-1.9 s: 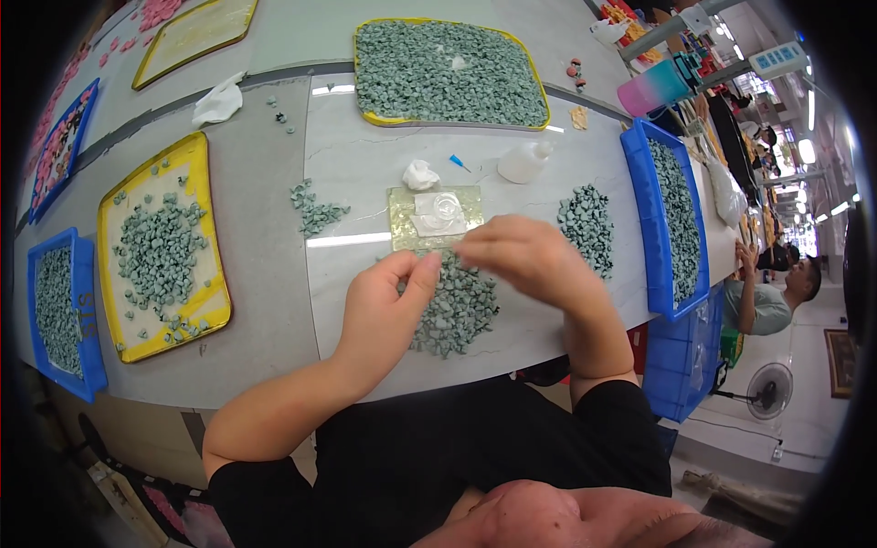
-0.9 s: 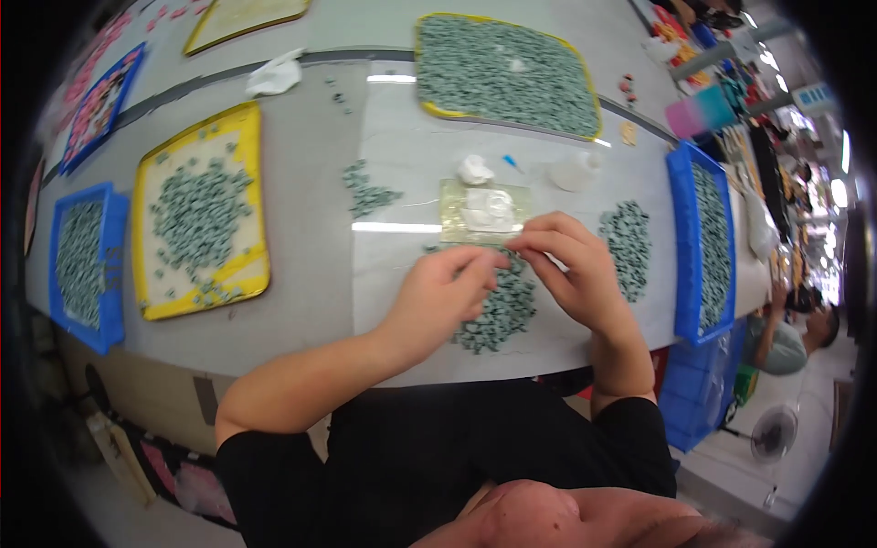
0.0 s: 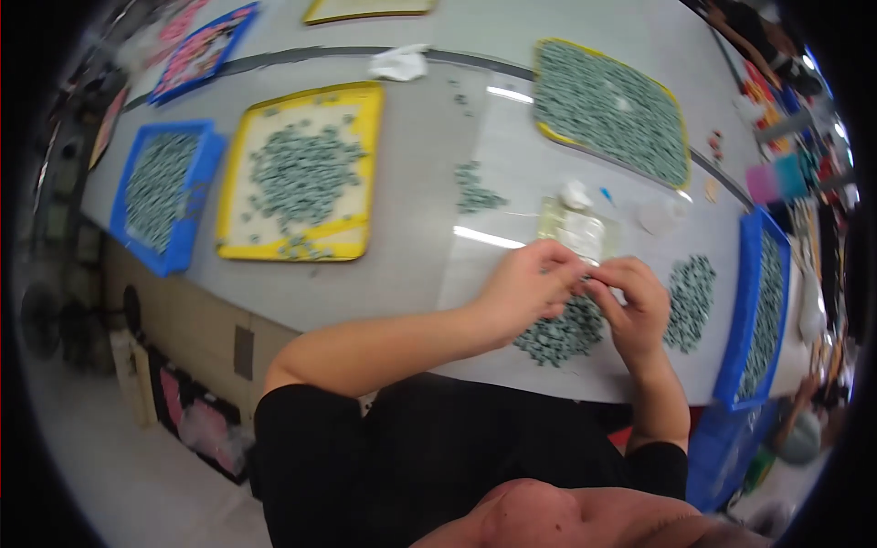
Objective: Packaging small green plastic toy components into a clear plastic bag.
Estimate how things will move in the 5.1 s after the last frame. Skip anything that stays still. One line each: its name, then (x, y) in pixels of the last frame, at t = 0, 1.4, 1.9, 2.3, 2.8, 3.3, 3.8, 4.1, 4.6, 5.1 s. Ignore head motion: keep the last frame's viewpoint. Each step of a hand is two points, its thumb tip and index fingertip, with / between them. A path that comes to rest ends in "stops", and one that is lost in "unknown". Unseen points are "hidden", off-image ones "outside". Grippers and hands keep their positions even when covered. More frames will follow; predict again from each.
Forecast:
small green and black toy piece: (582, 278) (610, 234) (610, 239) (593, 264) (582, 270) (583, 268) hidden hidden hidden hidden
small green and black toy piece: hidden hidden hidden hidden hidden hidden hidden (649, 287) (594, 279) (599, 270)
left hand: (579, 262)/(579, 271) (576, 253)/(575, 256) (576, 251)/(571, 269) (578, 251)/(565, 281) (577, 252)/(565, 283) (579, 255)/(574, 289) (581, 270)/(579, 282) (576, 258)/(583, 257) (590, 268)/(594, 291) (587, 274)/(593, 274)
right hand: (588, 288)/(589, 273) (621, 264)/(619, 237) (614, 259)/(617, 238) (594, 278)/(600, 264) (587, 295)/(593, 277) (589, 296)/(594, 278) (667, 302)/(670, 291) (656, 300)/(656, 286) (602, 289)/(605, 271) (609, 286)/(613, 267)

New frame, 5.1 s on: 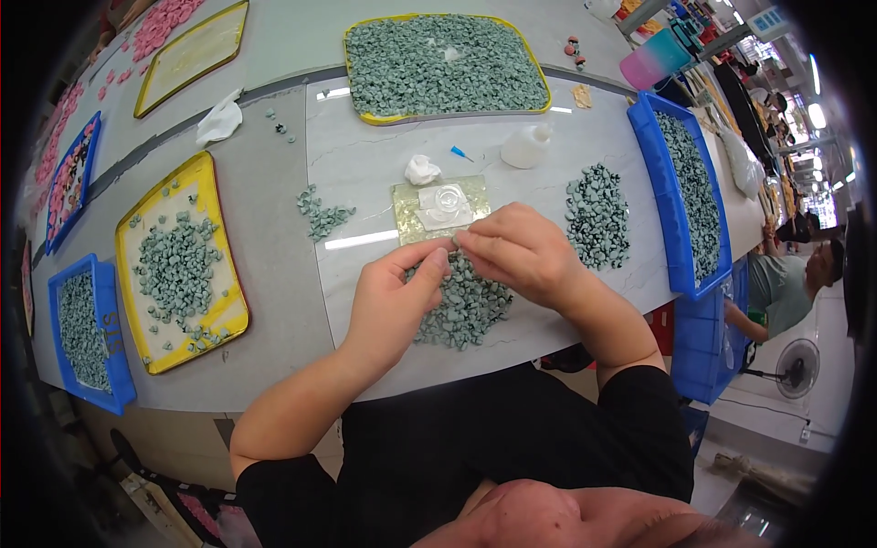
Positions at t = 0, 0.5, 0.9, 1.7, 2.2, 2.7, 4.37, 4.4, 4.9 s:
small green and black toy piece: (455, 241) (453, 201) (451, 209) (457, 229) (443, 249) (434, 263) hidden hidden hidden
left hand: (441, 252)/(454, 247) (418, 242)/(419, 230) (417, 240)/(414, 231) (422, 236)/(433, 262) (425, 241)/(429, 276) (417, 257)/(425, 283) (444, 260)/(454, 257) (444, 260)/(453, 255) (440, 257)/(446, 257)
right hand: (475, 252)/(465, 233) (480, 223)/(459, 199) (463, 216)/(458, 208) (468, 241)/(464, 225) (462, 272)/(456, 253) (444, 277)/(442, 271) (462, 270)/(450, 249) stops

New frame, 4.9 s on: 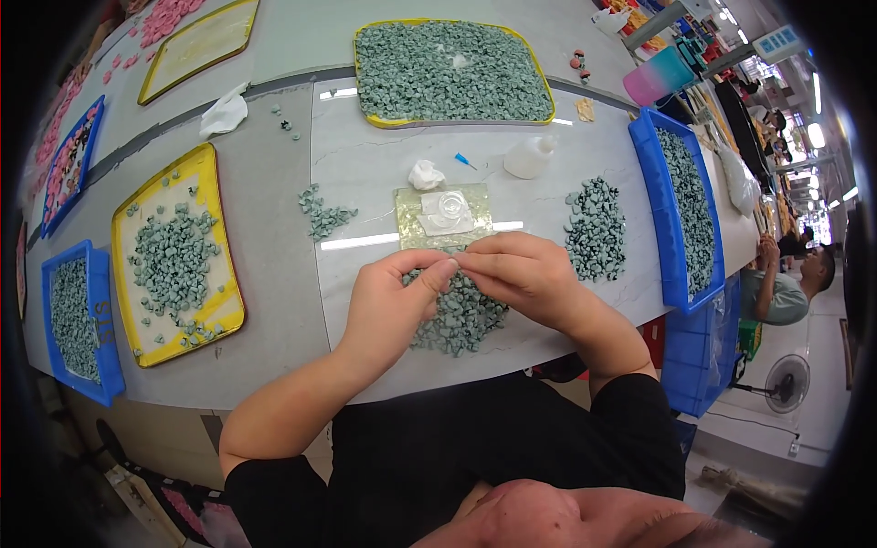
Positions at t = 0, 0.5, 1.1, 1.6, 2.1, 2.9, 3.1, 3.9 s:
small green and black toy piece: (454, 255) (463, 208) (453, 230) (441, 258) (439, 258) hidden hidden hidden
small green and black toy piece: hidden hidden hidden hidden hidden hidden (535, 203) (449, 257)
left hand: (449, 263)/(454, 264) (434, 255)/(444, 241) (416, 241)/(422, 270) (423, 247)/(427, 283) (423, 252)/(422, 279) (433, 257)/(443, 250) (424, 250)/(438, 252) (443, 260)/(454, 263)
right hand: (474, 272)/(462, 256) (489, 234)/(472, 209) (467, 242)/(463, 225) (456, 279)/(450, 265) (454, 275)/(445, 265) (573, 203)/(572, 192) (545, 214)/(540, 199) (468, 266)/(458, 253)

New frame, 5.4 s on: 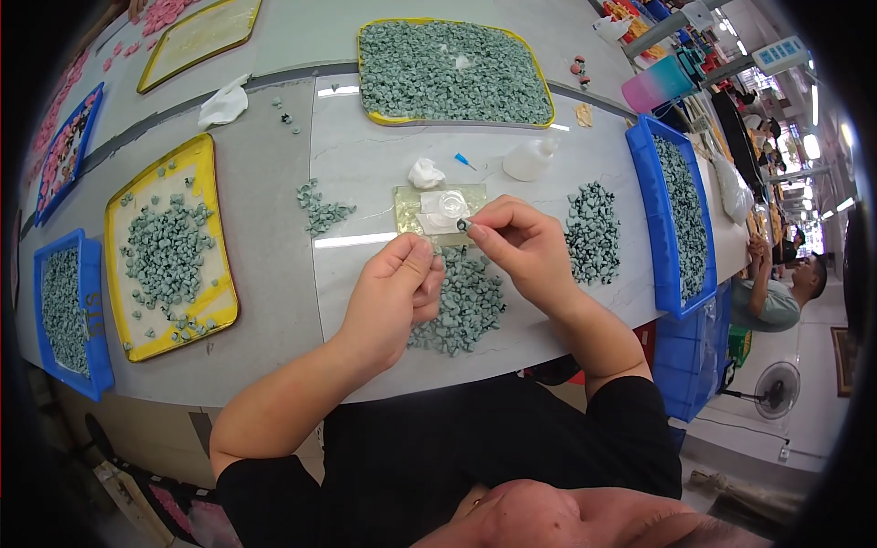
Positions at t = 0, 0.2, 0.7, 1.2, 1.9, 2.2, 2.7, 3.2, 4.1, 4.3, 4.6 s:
small green and black toy piece: (463, 225) (453, 243) (444, 255) (447, 255) hidden hidden hidden hidden hidden hidden hidden
small green and black toy piece: hidden hidden hidden hidden (561, 198) (473, 270) (448, 252) (465, 210) (454, 229) (450, 243) (438, 254)
left hand: (425, 242)/(431, 262) (428, 245)/(436, 263) (431, 250)/(434, 270) (436, 259)/(432, 275) (434, 251)/(445, 244) (449, 265)/(461, 271) (435, 252)/(451, 273) (429, 250)/(444, 253) (422, 241)/(426, 254) (414, 235)/(421, 265) unknown
right hand: (472, 234)/(470, 227) (467, 252)/(465, 237) (461, 268)/(455, 256) (471, 265)/(464, 253) (565, 204)/(564, 193) (489, 269)/(488, 254) (465, 270)/(459, 248) (486, 239)/(472, 212) (465, 240)/(457, 227) (460, 254)/(455, 237) (459, 266)/(448, 253)

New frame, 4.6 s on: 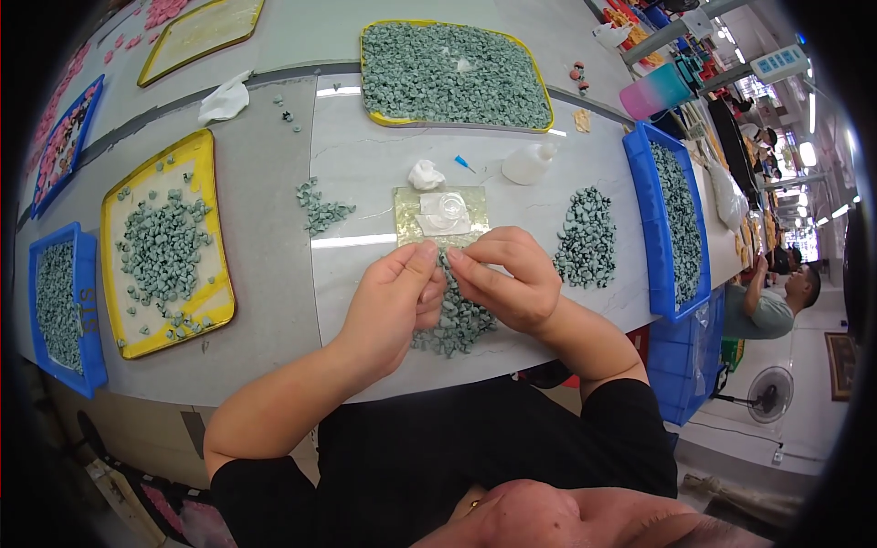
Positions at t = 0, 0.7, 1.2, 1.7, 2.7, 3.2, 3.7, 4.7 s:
small green and black toy piece: hidden hidden hidden (561, 207) (463, 213) (457, 212) (454, 245) hidden
right hand: (464, 267)/(455, 254) (457, 267)/(446, 250) (570, 208)/(564, 198) (567, 214)/(563, 202) (484, 235)/(472, 215) (473, 232)/(465, 212) (461, 257)/(462, 247) (467, 262)/(458, 245)

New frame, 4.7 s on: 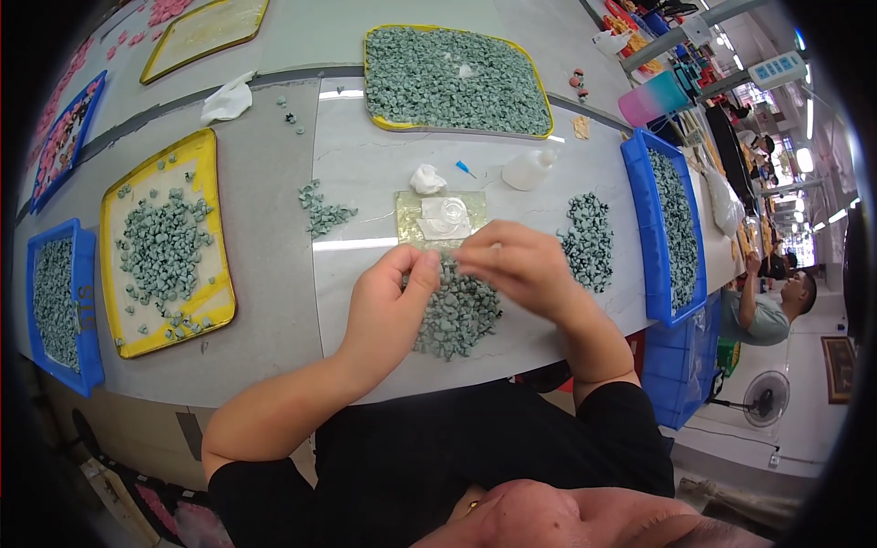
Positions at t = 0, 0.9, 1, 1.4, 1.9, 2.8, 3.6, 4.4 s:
small green and black toy piece: hidden (514, 234) (492, 251) (456, 262) (448, 259) (459, 270) (459, 265) (455, 211)
left hand: (431, 253)/(432, 281) (439, 261)/(455, 271) (448, 267)/(463, 277) (447, 266)/(455, 298) (443, 259)/(445, 273) (447, 265)/(454, 286) (444, 261)/(454, 268) (425, 251)/(437, 248)
right hand: (473, 266)/(466, 249) (529, 241)/(525, 228) (503, 259)/(502, 244) (467, 268)/(465, 251) (465, 273)/(457, 255) (473, 273)/(467, 261) (476, 273)/(466, 258) (477, 242)/(461, 216)

